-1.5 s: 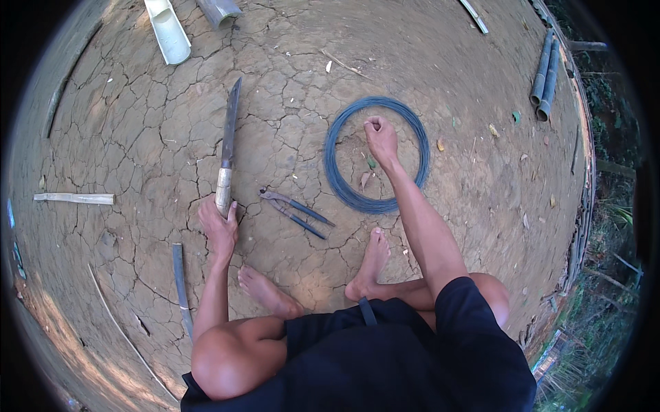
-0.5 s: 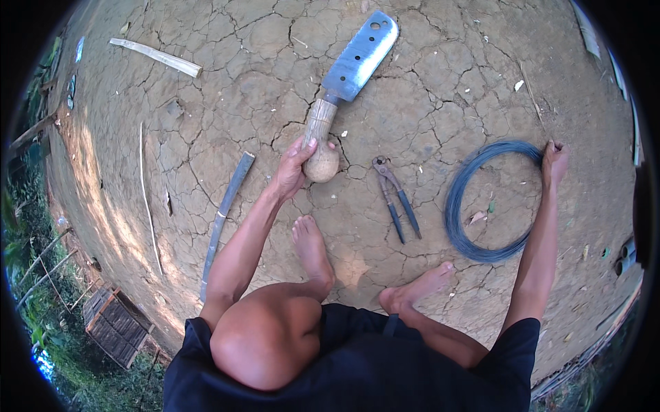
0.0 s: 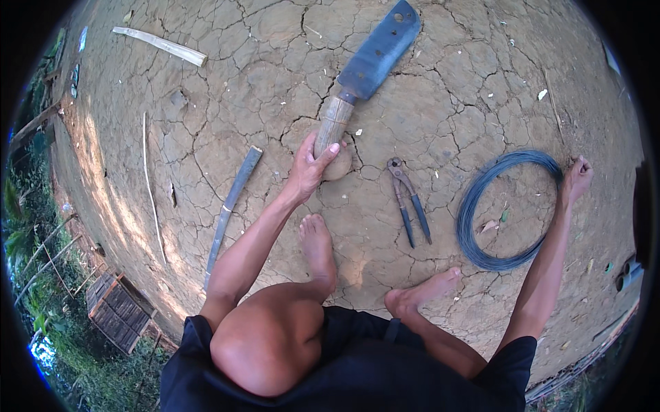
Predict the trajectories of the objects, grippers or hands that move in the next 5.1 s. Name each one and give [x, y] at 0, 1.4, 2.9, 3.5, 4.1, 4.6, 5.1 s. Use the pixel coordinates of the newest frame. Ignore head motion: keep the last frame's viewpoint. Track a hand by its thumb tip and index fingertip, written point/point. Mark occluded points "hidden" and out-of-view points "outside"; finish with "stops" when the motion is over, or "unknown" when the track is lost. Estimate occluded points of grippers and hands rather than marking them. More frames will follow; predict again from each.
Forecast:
machete with wooden handle: [356, 84] [355, 113] [359, 115] [357, 108] [358, 108] [360, 112] [351, 109]
metal pincers with dark grips: [407, 198] [407, 198] [356, 174] stops
left hand: [340, 145]/[338, 134] [351, 163]/[347, 152] [328, 153]/[328, 152] [318, 143]/[322, 137] [324, 138]/[325, 128] [334, 144]/[333, 138] [331, 138]/[332, 135]
right hand: [579, 155]/[577, 157] [347, 163]/[354, 166] [328, 171]/[348, 166] [323, 171]/[349, 164] [325, 171]/[350, 166] [326, 171]/[352, 166] [333, 169]/[353, 161]

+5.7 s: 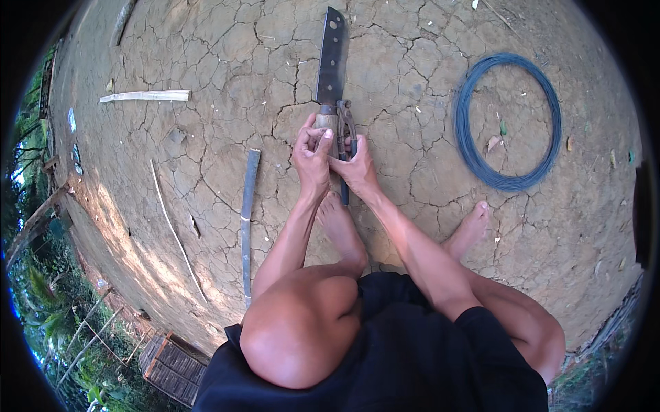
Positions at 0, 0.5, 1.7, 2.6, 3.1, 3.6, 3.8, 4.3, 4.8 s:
machete with wooden handle: [329, 98] [339, 100] [350, 104] [366, 126] hidden [375, 128] [375, 100] [379, 120] [368, 126]
metal pincers with dark grips: [348, 143] [355, 151] [419, 137] [406, 140] stops
left hand: [329, 131]/[325, 132] [355, 135]/[352, 135] [371, 152]/[368, 153] [304, 150]/[307, 150] [285, 143]/[289, 142] [296, 141]/[299, 141] [304, 140]/[308, 141] [294, 136]/[297, 136] [312, 141]/[312, 141]
right hand: [322, 156]/[347, 142] [335, 152]/[351, 139] [412, 140]/[434, 130] [360, 161]/[373, 161] unknown

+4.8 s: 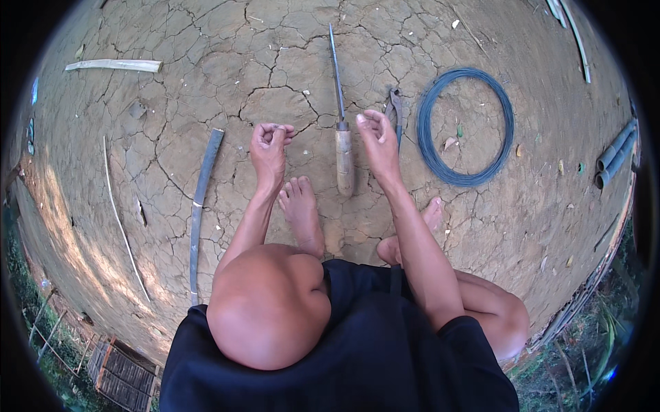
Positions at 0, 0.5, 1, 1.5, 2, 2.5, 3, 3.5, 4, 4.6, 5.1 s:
metal pincers with dark grips: [395, 115] [403, 133] [451, 140] [426, 170] [412, 166] [415, 166] [412, 169] [405, 161] [403, 157] [393, 148] [374, 136]
small metal nail: hidden hidden hidden hidden [336, 142] hidden hidden hidden [328, 148] [331, 159] [331, 157]
left hand: [281, 125]/[281, 126] [326, 132]/[324, 129] [331, 141]/[327, 137] [325, 150]/[321, 144] [338, 144]/[335, 140] [334, 142]/[332, 139] [337, 142]/[333, 137] [333, 152]/[329, 145] [332, 149]/[327, 145] [334, 158]/[332, 151] [335, 157]/[332, 151]
right hand: [355, 121]/[364, 115] [374, 129]/[405, 113] [421, 146]/[419, 130] [388, 174]/[385, 162] [372, 166]/[371, 159] [372, 171]/[373, 161] [370, 176]/[370, 167] [364, 169]/[363, 163] [370, 170]/[371, 161] [377, 172]/[379, 164] [345, 170]/[351, 160]

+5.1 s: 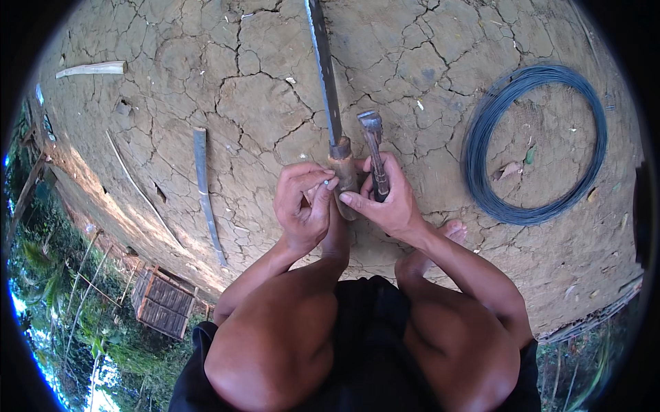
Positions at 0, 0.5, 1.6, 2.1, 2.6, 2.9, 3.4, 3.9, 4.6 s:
metal pincers with dark grips: [379, 179] [371, 169] [366, 168] [365, 166] [366, 166] [368, 167] [366, 166] [370, 165] [396, 201]
small metal nail: [326, 182] [325, 170] [334, 167] [332, 163] [333, 164] [333, 166] [332, 167] [336, 162] hidden
left hand: [332, 180]/[326, 175] [332, 168]/[327, 167] [341, 166]/[332, 165] [342, 160]/[333, 161] [343, 161]/[333, 161] [344, 161]/[334, 162] [342, 161]/[332, 159] [343, 159]/[336, 155] [348, 154]/[337, 156]
right hand: [345, 196]/[363, 170] [341, 190]/[360, 167] [343, 187]/[358, 157] [344, 181]/[360, 152] [346, 180]/[361, 153] [348, 179]/[362, 153] [345, 179]/[360, 153] [349, 177]/[364, 152] [387, 215]/[389, 193]

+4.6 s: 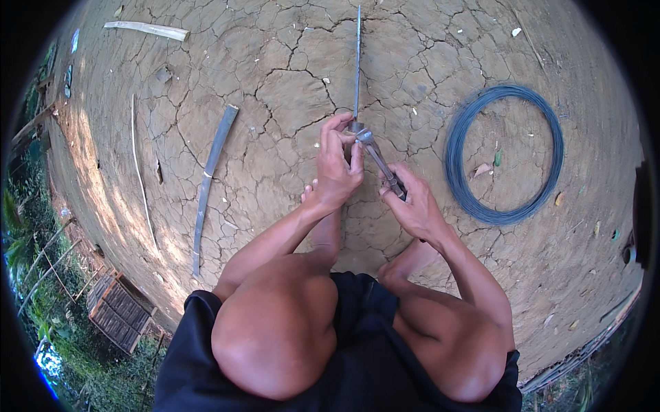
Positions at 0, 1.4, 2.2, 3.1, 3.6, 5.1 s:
metal pincers with dark grips: [393, 180] [389, 188] [415, 184] [396, 200] [392, 186] [397, 176]
right hand: [385, 190]/[387, 175] [384, 202]/[386, 186] [403, 191]/[406, 185] [385, 203]/[390, 188] [388, 200]/[390, 188] [387, 187]/[403, 171]

